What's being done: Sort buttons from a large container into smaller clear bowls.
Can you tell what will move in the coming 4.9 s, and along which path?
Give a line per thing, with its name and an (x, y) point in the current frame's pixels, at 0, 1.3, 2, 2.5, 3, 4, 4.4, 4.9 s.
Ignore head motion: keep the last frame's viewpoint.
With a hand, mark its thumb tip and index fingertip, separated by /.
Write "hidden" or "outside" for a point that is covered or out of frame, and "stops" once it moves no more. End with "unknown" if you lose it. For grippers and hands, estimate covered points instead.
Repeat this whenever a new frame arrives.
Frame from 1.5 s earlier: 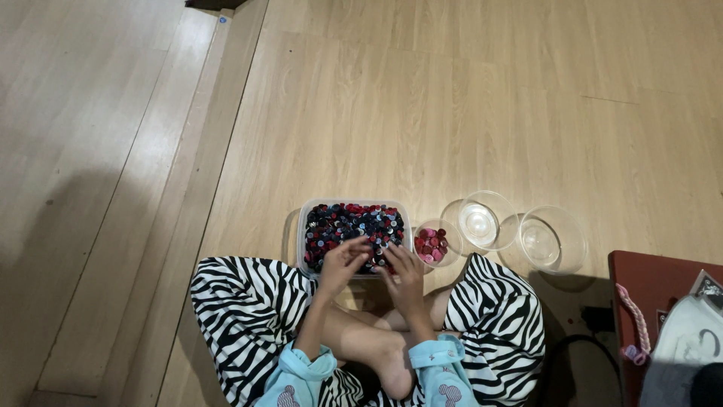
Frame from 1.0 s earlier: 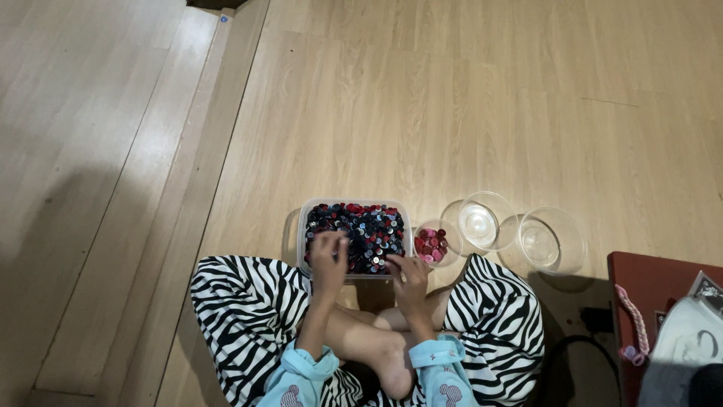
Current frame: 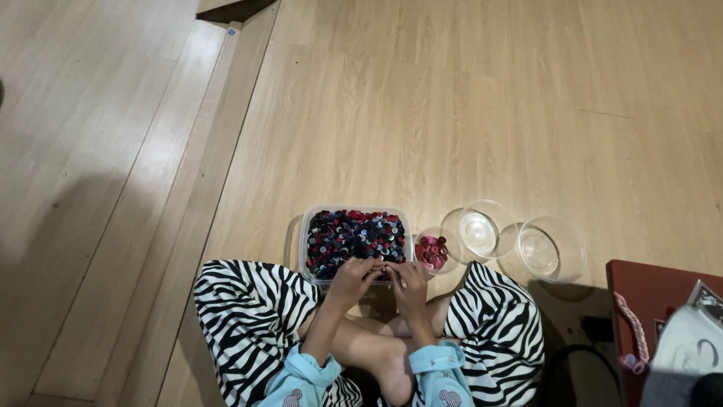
pink button: hidden hidden hidden hidden hidden (392, 257) (406, 254) (441, 244)
small reddish button: (383, 267) (422, 251) hidden hidden hidden hidden hidden hidden
left hand: (379, 272)/(381, 264) (381, 328)/(398, 309) (390, 266)/(393, 248) (376, 239)/(370, 225) (375, 237)/(383, 223) (386, 262)/(390, 254) (384, 255)/(383, 252) (377, 233)/(373, 225)
right hand: (387, 268)/(387, 264) (405, 260)/(412, 252) (369, 282)/(381, 280) (393, 292)/(399, 282) (401, 261)/(402, 265) (391, 264)/(395, 252) (406, 260)/(406, 257) (426, 257)/(437, 245)

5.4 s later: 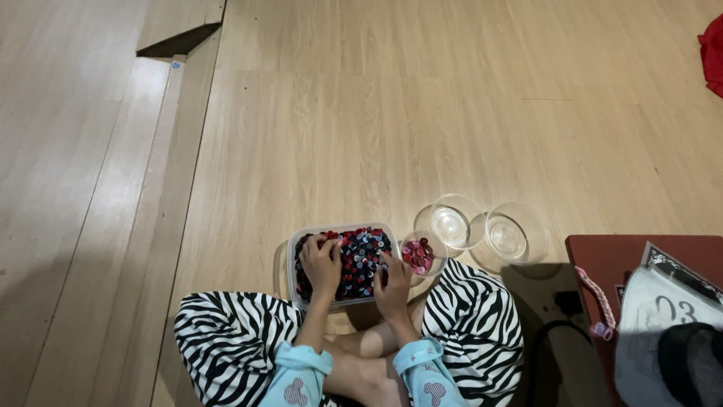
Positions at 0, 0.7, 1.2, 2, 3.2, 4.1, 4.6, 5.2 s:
pink button: (342, 241) (354, 259) (366, 264) hidden hidden hidden hidden hidden
left hand: (340, 241)/(336, 247) (351, 260)/(350, 265) (362, 268)/(361, 270) (340, 266)/(335, 260) (316, 260)/(304, 238) (346, 264)/(336, 246) (330, 257)/(330, 249) (347, 278)/(341, 273)
right hand: (378, 268)/(380, 252) (384, 263)/(385, 259) (360, 273)/(364, 265) (379, 269)/(375, 259) (371, 271)/(365, 262) (346, 269)/(351, 246) (358, 253)/(352, 245) (378, 266)/(368, 257)

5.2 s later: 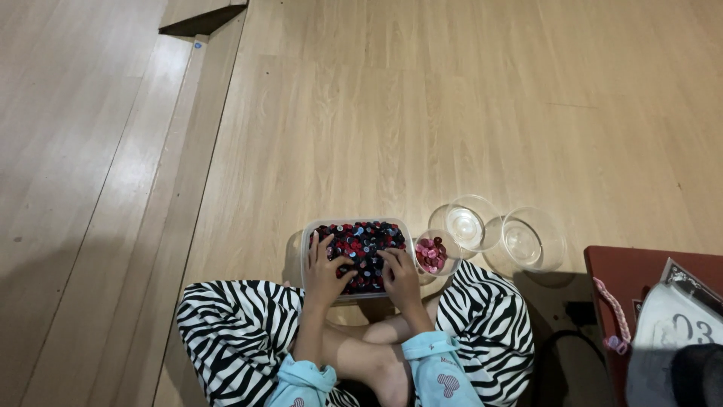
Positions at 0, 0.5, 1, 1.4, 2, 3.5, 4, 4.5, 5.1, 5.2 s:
pale pink button: hidden hidden (383, 252) (383, 253) (434, 251) hidden hidden hidden hidden hidden
left hand: (355, 272)/(349, 266) (366, 267)/(363, 265) (324, 258)/(330, 249) (333, 258)/(334, 253) (350, 249)/(351, 246) (355, 260)/(347, 250) (356, 249)/(357, 248) (339, 252)/(328, 233) (357, 254)/(357, 249) (354, 247)/(354, 244)
right hand: (386, 262)/(377, 253) (371, 268)/(370, 258) (386, 256)/(385, 253) (380, 261)/(378, 258) (431, 249)/(436, 259) (372, 262)/(374, 248) (373, 261)/(375, 258) (391, 260)/(390, 241) (382, 268)/(374, 253) (383, 259)/(380, 248)

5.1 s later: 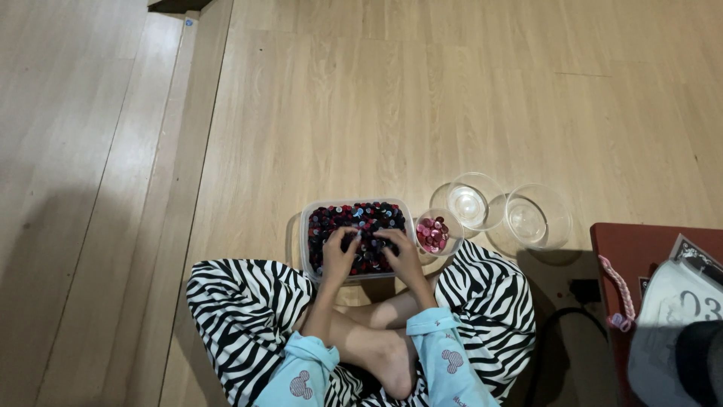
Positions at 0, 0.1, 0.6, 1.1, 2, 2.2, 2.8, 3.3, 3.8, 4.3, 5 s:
glossy pink-red button: hidden hidden hidden hidden (418, 230) (409, 210) (409, 210) (412, 194) hidden hidden hidden
left hand: (358, 236)/(357, 231) (355, 229)/(355, 226) (343, 226)/(339, 222) (343, 225)/(345, 222) (341, 234)/(340, 222) (354, 239)/(343, 220) (353, 240)/(346, 228) (339, 234)/(341, 228) (364, 251)/(358, 240) (365, 235)/(363, 227) (361, 235)/(360, 224)
right hand: (383, 249)/(375, 235) (384, 241)/(380, 230) (400, 238)/(395, 225) (383, 228)/(384, 220) (421, 235)/(433, 234) (422, 233)/(437, 235) (416, 210)/(417, 191) (416, 196)/(418, 194) (419, 231)/(419, 225) (365, 248)/(370, 235) (380, 235)/(381, 234)

